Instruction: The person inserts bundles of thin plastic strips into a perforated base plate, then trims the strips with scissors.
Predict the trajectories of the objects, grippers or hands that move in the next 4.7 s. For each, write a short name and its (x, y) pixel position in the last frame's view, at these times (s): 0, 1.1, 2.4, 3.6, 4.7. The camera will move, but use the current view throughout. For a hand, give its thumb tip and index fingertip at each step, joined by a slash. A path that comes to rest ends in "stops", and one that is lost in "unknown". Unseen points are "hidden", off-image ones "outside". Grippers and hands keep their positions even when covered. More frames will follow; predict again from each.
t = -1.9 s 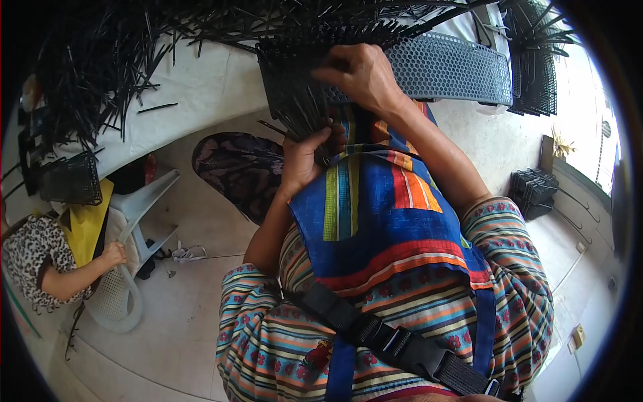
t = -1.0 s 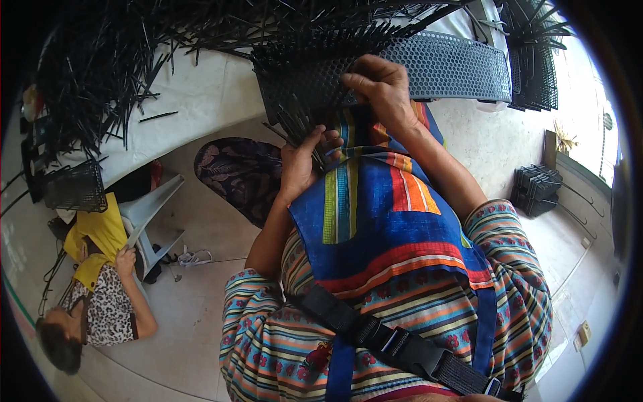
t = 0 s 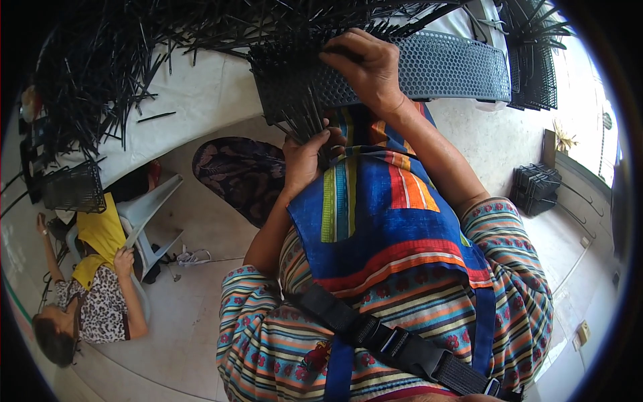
bundle of thin black plastic strips: (305, 121) (316, 129) (322, 136) (303, 135) (320, 126)
black perforated base plate: (406, 67) (406, 67) (406, 67) (419, 76) (422, 78)
left hand: (327, 131)/(327, 123) (344, 138)/(342, 128) (352, 146)/(349, 141) (329, 152)/(329, 145) (336, 132)/(341, 127)
right hand: (327, 56)/(328, 47) (331, 102)/(334, 97) (349, 123)/(359, 127) (377, 93)/(384, 102) (338, 62)/(340, 52)

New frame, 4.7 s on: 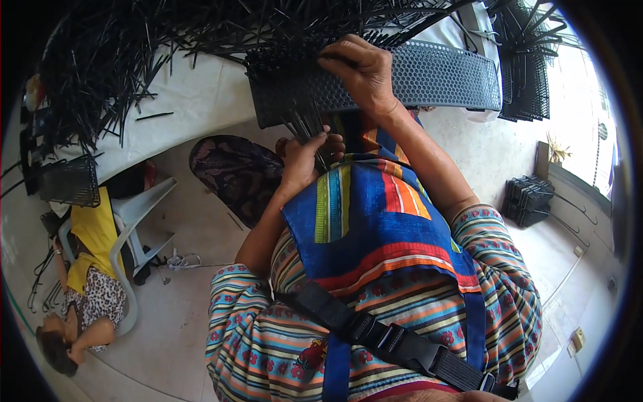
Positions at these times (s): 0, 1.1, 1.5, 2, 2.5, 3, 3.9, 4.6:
right hand: (323, 64)/(324, 54) (336, 74)/(338, 66) (326, 105)/(331, 100) (339, 94)/(340, 95) (360, 63)/(363, 54) (341, 64)/(340, 55) (338, 100)/(339, 102) (372, 63)/(376, 54)

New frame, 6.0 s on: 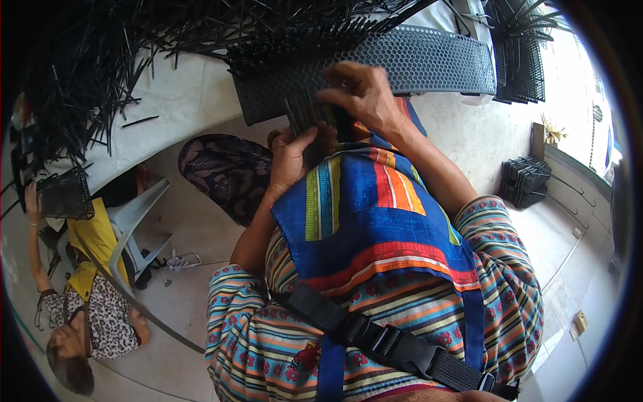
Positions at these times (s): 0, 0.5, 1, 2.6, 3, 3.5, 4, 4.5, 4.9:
bundle of thin black plastic strips: (302, 119) (298, 122) (280, 130) (283, 127) (284, 125) (282, 124) (276, 123) (290, 125) (276, 127)
left hand: (312, 128)/(320, 124) (311, 134)/(325, 130) (297, 134)/(310, 131) (297, 135)/(300, 125) (299, 136)/(300, 125) (297, 134)/(299, 123) (292, 132)/(292, 120) (306, 132)/(312, 120) (300, 130)/(307, 123)
right hand: (325, 91)/(327, 75) (309, 97)/(318, 103) (302, 96)/(309, 103) (289, 102)/(281, 96) (256, 69)/(251, 62) (251, 68)/(244, 64) (246, 68)/(242, 63) (292, 106)/(297, 102) (298, 105)/(304, 103)

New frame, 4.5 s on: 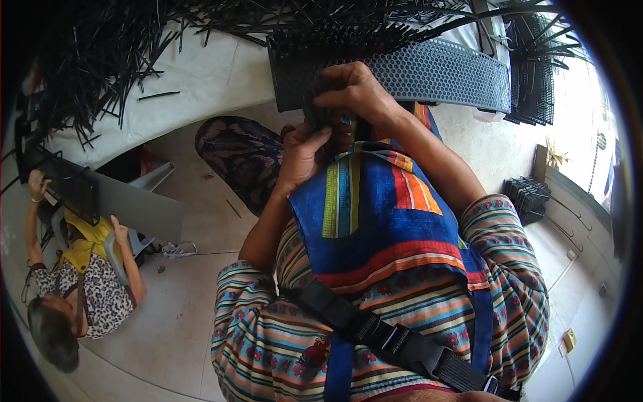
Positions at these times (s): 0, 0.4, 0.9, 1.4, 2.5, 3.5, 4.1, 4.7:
bundle of thin black plastic strips: (312, 119) (298, 119) (291, 115) (308, 114) (310, 113) (311, 119) (322, 117) (323, 118)
left hand: (328, 128)/(335, 117) (321, 125)/(329, 119) (314, 123)/(323, 122) (317, 120)/(326, 114) (320, 125)/(326, 119) (320, 122)/(328, 119) (330, 127)/(341, 125) (339, 126)/(351, 122)
right hand: (319, 100)/(323, 97) (324, 100)/(329, 99) (329, 103)/(334, 106) (326, 57)/(327, 49) (306, 59)/(303, 47) (354, 57)/(356, 53) (322, 58)/(325, 47) (332, 107)/(335, 106)

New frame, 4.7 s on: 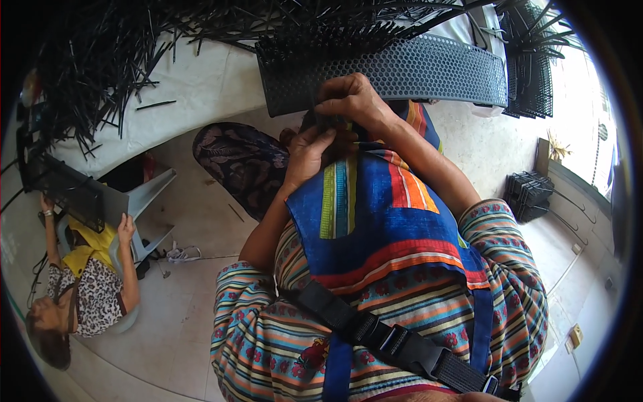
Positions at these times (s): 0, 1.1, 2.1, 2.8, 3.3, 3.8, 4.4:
bundle of thin black plastic strips: (312, 121) (312, 122) (330, 122) hidden hidden hidden hidden
black perforated base plate: (386, 68) (386, 68) (386, 68) (381, 78) (382, 90) (380, 99) (386, 101)
left hand: (328, 127)/(341, 123) (322, 124)/(336, 121) (337, 129)/(340, 121) (229, 59)/(199, 47) (290, 19)/outside outside outside
right hand: (320, 109)/(323, 108) (316, 62)/(315, 52) (350, 60)/(351, 48) (348, 122)/(349, 99) (346, 124)/(348, 109) (347, 131)/(350, 115) (352, 130)/(355, 116)

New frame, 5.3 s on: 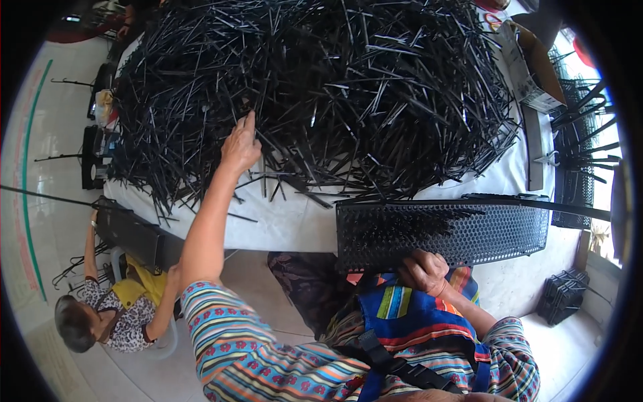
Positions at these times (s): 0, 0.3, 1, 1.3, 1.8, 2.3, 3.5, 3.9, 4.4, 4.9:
black perforated base plate: (444, 233) (442, 231) (443, 230) (448, 226) (447, 227) (448, 223) (451, 217) (451, 215) (456, 217) (474, 222)
left hand: (254, 141)/(247, 113) (270, 114)/(242, 90) (251, 172)/(249, 140) (247, 136)/(247, 113) (260, 100)/(241, 102) (282, 164)/(241, 139) (291, 170)/(245, 143) (264, 166)/(233, 142) (275, 159)/(250, 131) (272, 160)/(251, 135)
right hand: (403, 268)/(405, 261) (402, 268)/(405, 261) (405, 264)/(407, 258) (410, 261)/(413, 255) (412, 261)/(414, 255) (414, 257)/(417, 251) (421, 249)/(423, 244) (421, 248)/(423, 243) (422, 249)/(425, 243) (415, 251)/(422, 247)

